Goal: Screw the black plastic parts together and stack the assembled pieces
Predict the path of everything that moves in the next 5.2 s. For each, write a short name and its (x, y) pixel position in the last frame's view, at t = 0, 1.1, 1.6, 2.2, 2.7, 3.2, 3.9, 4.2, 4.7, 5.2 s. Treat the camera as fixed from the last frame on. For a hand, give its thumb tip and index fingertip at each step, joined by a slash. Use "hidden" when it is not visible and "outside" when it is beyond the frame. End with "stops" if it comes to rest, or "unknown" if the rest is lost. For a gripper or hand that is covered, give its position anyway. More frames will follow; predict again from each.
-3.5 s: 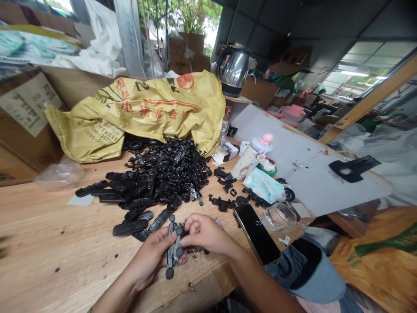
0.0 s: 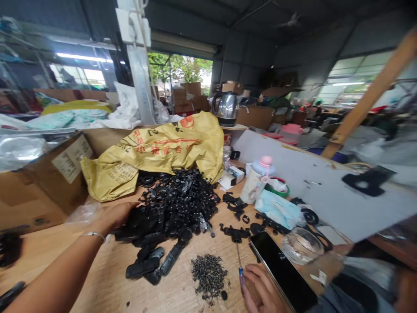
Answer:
purple-handled screwdriver: (242, 275) (253, 308) stops
black ball-ended plastic bracket: hidden hidden (212, 191) (222, 201) (206, 286) outside (206, 300) (206, 307) (207, 308) (208, 298)
right hand: (248, 285)/(244, 274) (226, 227)/(220, 220) (206, 189)/(207, 184) (227, 203)/(223, 200) (218, 300)/(213, 273) outside (205, 294)/(206, 294) (205, 305)/(208, 303) (204, 312)/(211, 307) (208, 298)/(214, 291)

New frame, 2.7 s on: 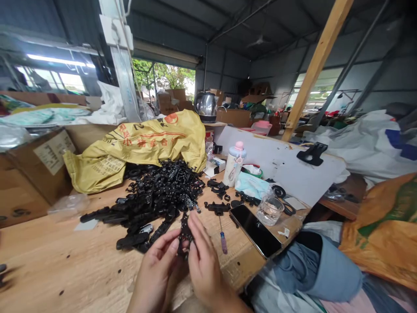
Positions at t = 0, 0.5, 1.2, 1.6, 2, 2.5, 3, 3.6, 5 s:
black ball-ended plastic bracket: (185, 233) (178, 272) (187, 248) (187, 253) (187, 254) (189, 248) (187, 245) (196, 248) (193, 256)
black oblong plastic cover: hidden hidden hidden hidden hidden (168, 261) (173, 256) (174, 258) (183, 258)
left hand: (180, 240)/(179, 231) (174, 267)/(178, 254) (184, 264)/(184, 248) (181, 257)/(183, 248) (176, 262)/(179, 251) (170, 270)/(171, 262) (182, 264)/(176, 249) (175, 251)/(179, 244) (186, 257)/(187, 241)
right hand: (196, 245)/(190, 219) (193, 261)/(180, 261) (185, 243)/(186, 242) (185, 249)/(188, 249) (184, 253)/(190, 252) (188, 246)/(194, 243) (186, 242)/(185, 240) (193, 244)/(191, 241) (190, 250)/(192, 250)

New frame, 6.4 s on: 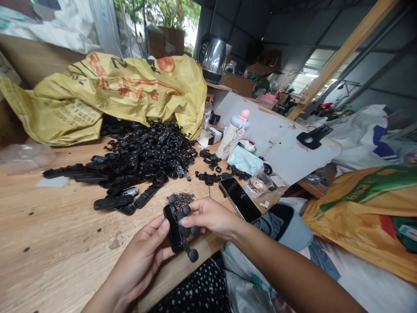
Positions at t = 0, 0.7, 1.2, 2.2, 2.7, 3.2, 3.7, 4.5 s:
purple-handled screwdriver: (210, 192) (210, 192) (220, 196) (194, 217) (196, 235) (219, 216) (214, 212) (219, 205)
black ball-ended plastic bracket: (183, 228) (178, 233) (161, 221) (162, 223) (155, 229) hidden hidden hidden
black oblong plastic cover: (173, 229) (173, 234) (157, 221) (158, 223) (150, 230) hidden hidden hidden
left hand: (174, 223)/(182, 210) (183, 220)/(187, 215) (169, 213)/(167, 206) (166, 215)/(166, 202) (161, 217)/(162, 207) unknown
right hand: (178, 224)/(183, 223) (176, 230)/(191, 225) (215, 199)/(212, 195) (190, 226)/(185, 221) (188, 248)/(181, 243) (216, 216)/(209, 210) (211, 216)/(204, 205) (216, 209)/(210, 205)

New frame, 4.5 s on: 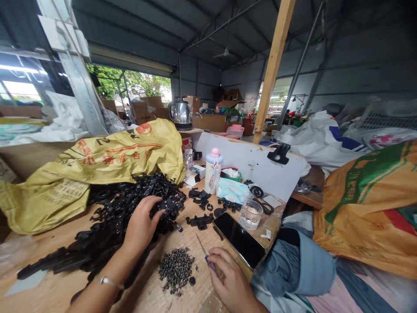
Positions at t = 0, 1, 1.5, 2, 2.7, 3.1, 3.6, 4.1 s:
purple-handled screwdriver: (210, 263) hidden hidden hidden hidden hidden hidden (187, 265)
black ball-ended plastic bracket: (164, 207) (173, 312) outside outside (191, 310) outside outside outside
black oblong plastic cover: hidden hidden hidden hidden (93, 289) outside outside outside
left hand: (164, 210)/(165, 203) outside outside outside (85, 303)/(92, 289) (150, 306)/(155, 303) outside/(153, 305) outside
right hand: (215, 266)/(208, 261) (169, 312)/(180, 311) outside outside (181, 297)/(192, 302) (162, 304)/(165, 305) (162, 305)/(170, 306) outside

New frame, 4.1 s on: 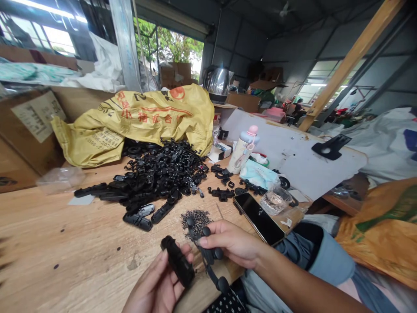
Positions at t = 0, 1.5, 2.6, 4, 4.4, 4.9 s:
purple-handled screwdriver: (220, 213) (220, 213) (220, 213) (229, 224) (218, 222) (198, 232)
black ball-ended plastic bracket: (205, 254) (207, 263) (203, 265) (182, 246) (184, 256) (184, 257)
black oblong plastic cover: (178, 261) (192, 268) (193, 267) (179, 246) (181, 255) (180, 257)
left hand: (173, 254)/(183, 246) (190, 263)/(192, 242) (193, 266)/(196, 245) (190, 237)/(188, 235) (191, 240)/(193, 241) (192, 241)/(193, 243)
right hand: (199, 245)/(199, 247) (200, 255)/(200, 256) (197, 257)/(199, 259) (233, 230)/(226, 232) (214, 227)/(213, 220) (202, 242)/(194, 236)

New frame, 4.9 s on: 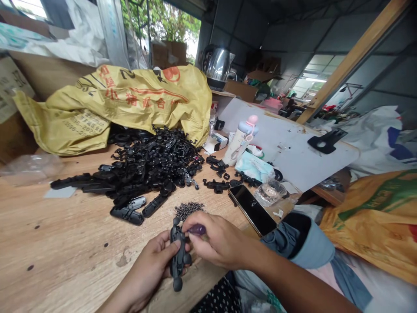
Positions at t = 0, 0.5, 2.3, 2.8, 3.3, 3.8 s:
purple-handled screwdriver: (195, 230) (203, 249) (216, 238) (216, 227) (217, 214) (221, 218)
black ball-ended plastic bracket: (178, 254) (174, 244) hidden hidden hidden hidden
black oblong plastic cover: (174, 254) (170, 245) hidden hidden hidden hidden
black ball-ended plastic bracket: hidden hidden hidden (98, 163) (135, 183) (190, 211)
left hand: (187, 237)/(187, 238) (182, 234)/(181, 228) unknown
right hand: (198, 239)/(190, 234) (197, 259)/(189, 253) (212, 240)/(206, 230) unknown

